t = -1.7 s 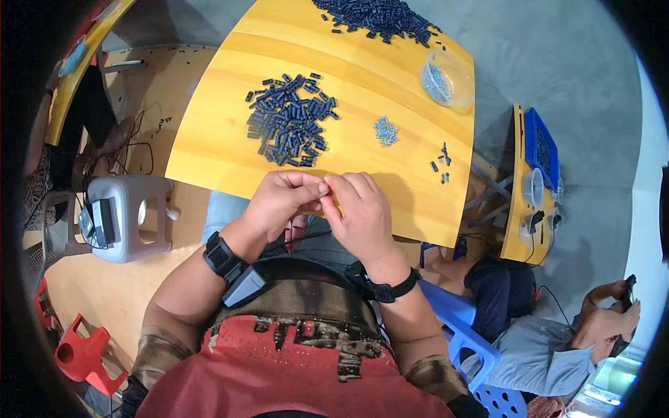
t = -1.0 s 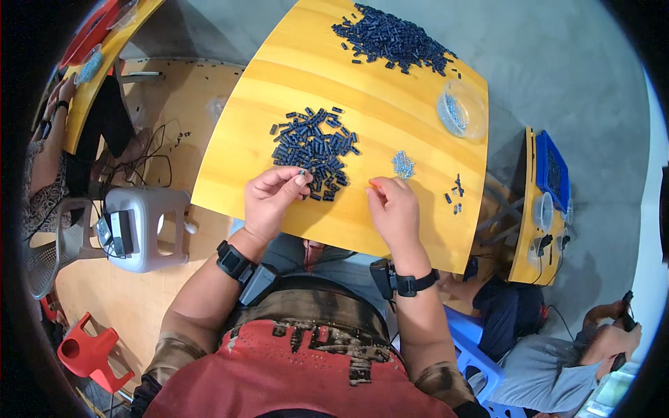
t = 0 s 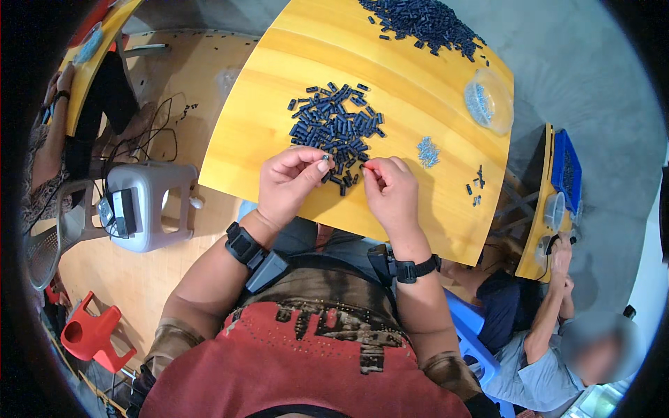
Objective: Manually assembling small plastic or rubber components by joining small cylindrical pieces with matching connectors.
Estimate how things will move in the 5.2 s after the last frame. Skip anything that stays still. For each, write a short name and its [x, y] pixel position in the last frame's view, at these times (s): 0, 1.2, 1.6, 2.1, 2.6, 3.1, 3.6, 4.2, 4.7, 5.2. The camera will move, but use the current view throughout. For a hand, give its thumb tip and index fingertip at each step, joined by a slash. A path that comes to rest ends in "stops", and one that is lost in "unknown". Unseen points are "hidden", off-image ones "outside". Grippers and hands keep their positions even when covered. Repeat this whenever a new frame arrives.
small black connector with metal tip: [327, 157] [328, 153] [328, 154] [326, 152] [326, 152] [327, 152] [340, 163] [384, 210] [391, 222] [390, 226]
dark blue cylindrical sleeve: [363, 166] [355, 180] [363, 185] [384, 191] [383, 191] [392, 187] [394, 187] [392, 209] [396, 220] [395, 224]
right hand: [366, 174]/[368, 171] [361, 188]/[360, 179] [364, 193]/[367, 191] [387, 198]/[391, 191] [386, 198]/[386, 189] [389, 194]/[391, 187] [391, 193]/[390, 184] [394, 214]/[397, 201] [399, 222]/[401, 212] [397, 228]/[401, 217]

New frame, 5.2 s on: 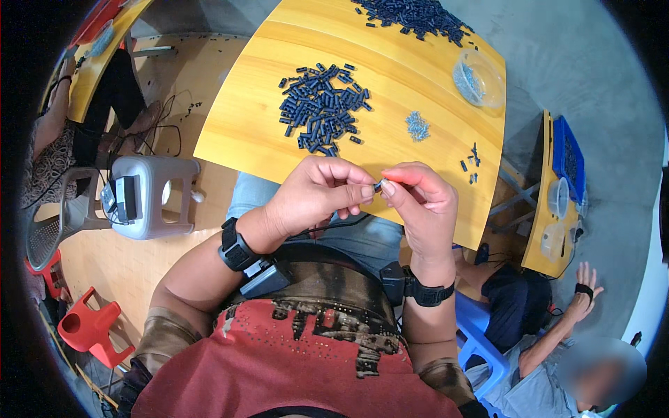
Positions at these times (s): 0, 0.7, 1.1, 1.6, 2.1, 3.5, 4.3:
small black connector with metal tip: [375, 188] [373, 187] [374, 185] [373, 186] [368, 183] [353, 170] [358, 176]
dark blue cylindrical sleeve: [380, 185] [379, 184] [381, 182] [378, 185] [373, 181] hidden [362, 174]
left hand: [369, 190]/[373, 191] [367, 192]/[370, 188] [368, 192]/[372, 190] [368, 193]/[371, 192] [365, 191]/[362, 193] [350, 180]/[350, 180] [350, 178]/[357, 182]

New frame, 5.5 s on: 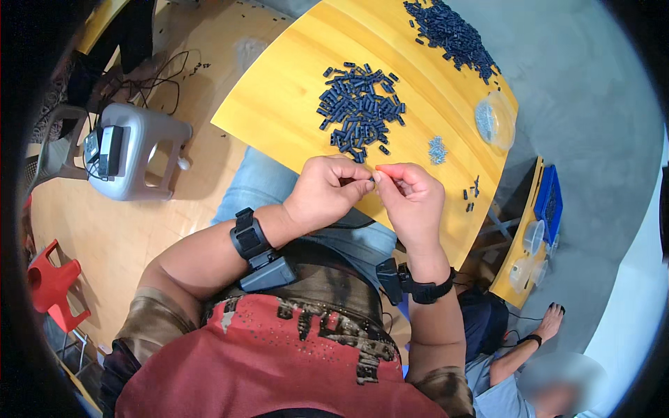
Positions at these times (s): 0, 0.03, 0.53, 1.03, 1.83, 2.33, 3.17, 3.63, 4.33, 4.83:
small black connector with metal tip: [372, 179] [372, 179] [377, 179] [381, 180] hidden hidden hidden hidden hidden [368, 228]
dark blue cylindrical sleeve: hidden hidden hidden [384, 183] [380, 194] hidden hidden hidden [368, 229] [371, 231]
left hand: [369, 184]/[366, 186] [368, 184]/[365, 186] [374, 178]/[374, 177] [379, 184]/[379, 189] [375, 185]/[378, 194] [385, 200]/[382, 208] [373, 236]/[369, 242] [352, 244]/[353, 248] [361, 229]/[360, 234] [369, 217]/[369, 230]
right hand: [376, 176]/[377, 175] [376, 176]/[376, 175] [381, 174]/[380, 171] [369, 199]/[382, 164] [367, 202]/[380, 178] [373, 213]/[382, 194] [367, 241]/[383, 239] [350, 253]/[364, 250] [356, 236]/[374, 231] [358, 239]/[379, 236]

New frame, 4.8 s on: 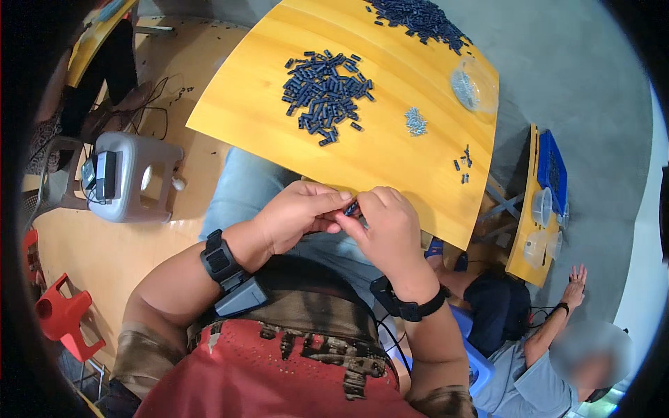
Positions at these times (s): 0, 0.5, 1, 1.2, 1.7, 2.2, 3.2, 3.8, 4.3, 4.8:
small black connector with metal tip: [348, 207] [353, 203] [348, 213] hidden hidden hidden hidden [336, 201] stops
dark blue cylindrical sleeve: [352, 209] [357, 209] [351, 216] hidden hidden hidden hidden [364, 219] [350, 219] [352, 214]
left hand: [346, 193]/[350, 209] [349, 207]/[352, 211] [344, 215]/[345, 220] [340, 217]/[342, 221] [337, 233]/[334, 236] [335, 243]/[336, 244] [341, 227]/[342, 232] [327, 201]/[330, 211] stops
right hand: [340, 220]/[362, 214] [341, 220]/[357, 210] [342, 227]/[357, 219] [339, 231]/[354, 224] [334, 241]/[352, 235] [330, 256]/[348, 248] [337, 240]/[352, 229] [349, 219]/[359, 205] [335, 214]/[349, 197] [334, 211]/[346, 178]

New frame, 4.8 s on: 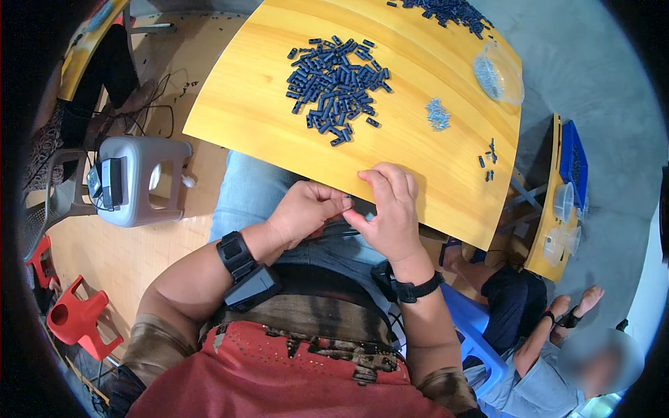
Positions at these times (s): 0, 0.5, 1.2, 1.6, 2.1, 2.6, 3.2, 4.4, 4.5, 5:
small black connector with metal tip: [349, 200] [347, 202] hidden hidden hidden hidden hidden hidden [351, 173] [351, 180]
dark blue cylindrical sleeve: [337, 142] [337, 142] [337, 142] [337, 142] [337, 142] [337, 142] [335, 142] [353, 172] [355, 177] [357, 188]
left hand: [346, 202]/[348, 211] [345, 208]/[350, 210] [342, 211]/[343, 219] [353, 227]/[356, 230] [337, 212]/[341, 215] [345, 192]/[353, 202] [303, 154]/[314, 159] [341, 163]/[346, 158] [343, 168]/[348, 159] [346, 188]/[349, 158]
right hand: [351, 213]/[364, 179] [351, 217]/[360, 176] [342, 228]/[347, 205] [393, 246]/[396, 243] [402, 242]/[401, 245] [408, 274]/[411, 266] [345, 151]/[345, 146] [351, 182]/[357, 171] [352, 186]/[359, 176] [355, 197]/[354, 179]

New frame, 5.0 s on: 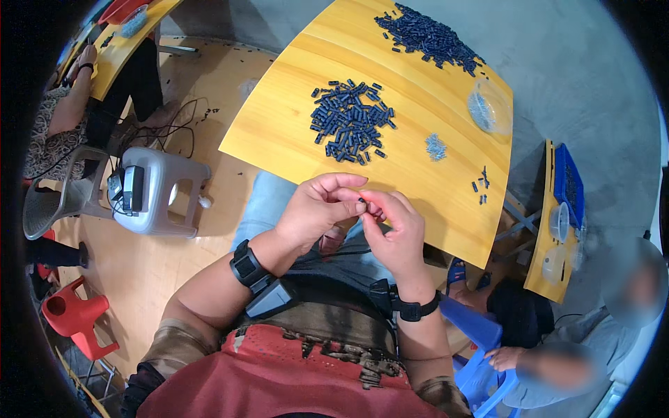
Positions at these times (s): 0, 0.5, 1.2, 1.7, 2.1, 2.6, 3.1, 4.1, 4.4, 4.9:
small black connector with metal tip: [362, 201] [368, 200] [359, 195] [347, 184] [344, 181] [344, 182] [341, 181] [350, 188] stops
dark blue cylindrical sleeve: hidden hidden hidden hidden hidden hidden hidden hidden [367, 157] [388, 176]
left hand: [357, 207]/[360, 183] [358, 199]/[360, 197] [353, 198]/[355, 199] [339, 185]/[343, 188] [336, 180]/[340, 184] [335, 182]/[339, 185] [334, 180]/[338, 184] [343, 189]/[345, 192] stops
right hand: [364, 215]/[365, 198] [367, 214]/[371, 198] [366, 220]/[372, 202] outside/[323, 394] outside/[349, 415] outside/[413, 387] outside/[375, 382] [372, 162]/[375, 160] [369, 163]/[372, 160] [384, 179]/[389, 175]

